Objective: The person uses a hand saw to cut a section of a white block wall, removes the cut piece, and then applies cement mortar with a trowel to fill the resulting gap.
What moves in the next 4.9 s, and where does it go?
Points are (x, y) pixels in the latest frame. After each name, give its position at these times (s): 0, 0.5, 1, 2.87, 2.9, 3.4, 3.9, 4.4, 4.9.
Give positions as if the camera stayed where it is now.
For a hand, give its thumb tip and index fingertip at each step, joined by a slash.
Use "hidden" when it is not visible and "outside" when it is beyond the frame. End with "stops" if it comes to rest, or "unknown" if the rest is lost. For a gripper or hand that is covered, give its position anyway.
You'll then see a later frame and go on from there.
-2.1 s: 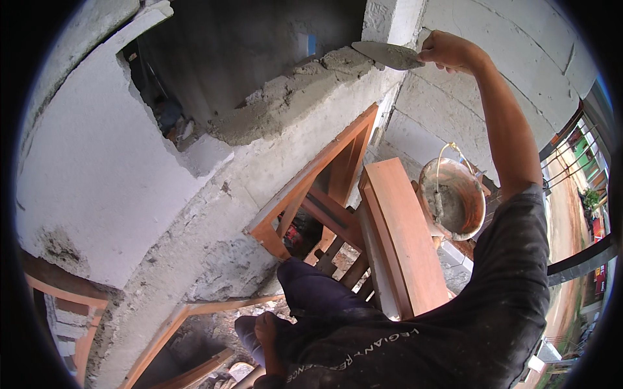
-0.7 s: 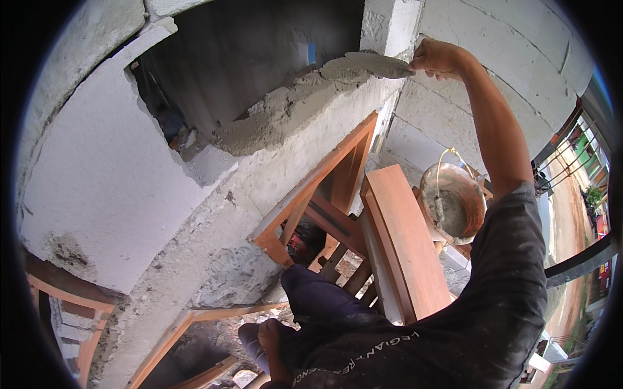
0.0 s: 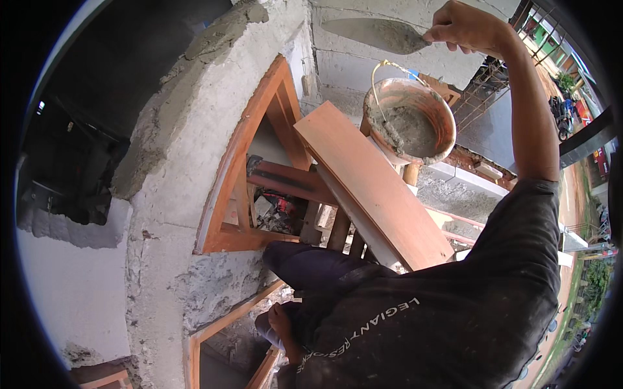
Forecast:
metal trowel with wooden handle: (391, 36) (406, 128) (420, 133) (245, 11) (239, 14) (430, 89) (414, 135) (418, 119) (422, 127)
right hand: (428, 34)/(442, 41) (421, 128)/(424, 116) (444, 144)/(449, 145) outside outside (459, 99)/(472, 94) (426, 150)/(434, 149) (434, 126)/(442, 122) (441, 131)/(444, 123)

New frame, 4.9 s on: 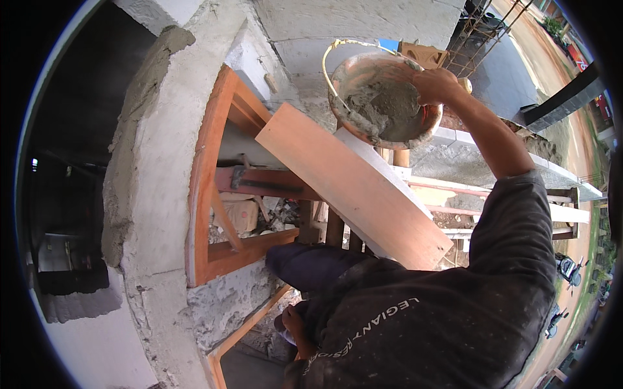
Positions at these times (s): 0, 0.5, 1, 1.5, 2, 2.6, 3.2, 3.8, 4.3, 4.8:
metal trowel with wooden handle: (401, 101) (397, 107) (313, 42) (131, 39) (129, 132) (140, 103) (402, 52) (391, 115) (394, 64) (121, 100)
right hand: (423, 102)/(425, 92) (425, 113)/(434, 114) (361, 35)/(375, 37) (172, 14)/outside (132, 106)/(159, 83) (155, 70)/(177, 56) (437, 60)/(451, 56) (412, 120)/(421, 119) (437, 68)/(446, 75) (153, 67)/(167, 40)

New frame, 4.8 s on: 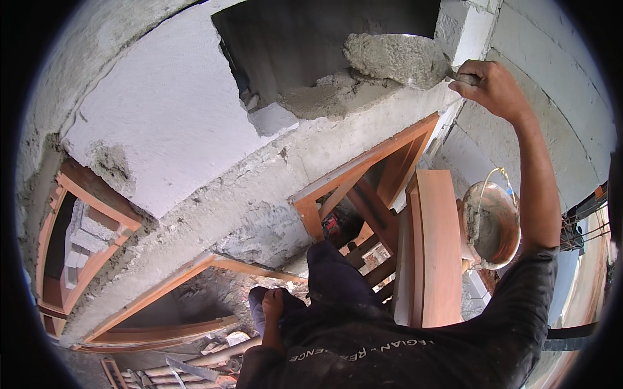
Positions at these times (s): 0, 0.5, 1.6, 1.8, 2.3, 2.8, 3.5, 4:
metal trowel with wooden handle: (413, 61) (378, 91) (509, 156) (510, 218) (480, 233) (493, 237) (432, 99) (349, 74)
right hand: (456, 83)/(466, 78) (415, 89)/(432, 104) (530, 177)/(537, 183) (524, 236)/(529, 238) (487, 244)/(492, 246) (502, 255)/(503, 261) (470, 117)/(477, 125) (392, 67)/(412, 76)

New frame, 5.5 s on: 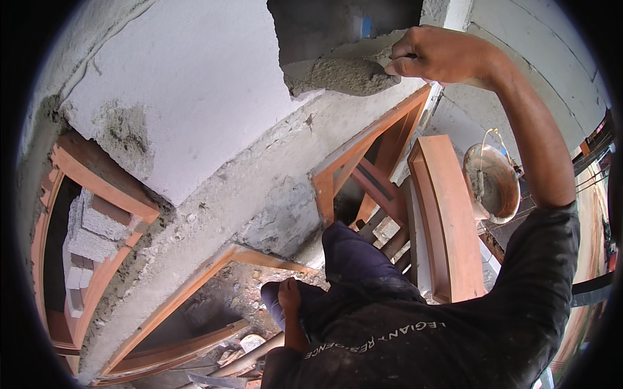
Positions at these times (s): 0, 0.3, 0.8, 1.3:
metal trowel with wooden handle: (354, 77) (355, 74) (471, 59) (500, 203)
right hand: (394, 66)/(413, 70) (393, 65)/(411, 69) (491, 65)/(501, 76) (512, 193)/(517, 192)

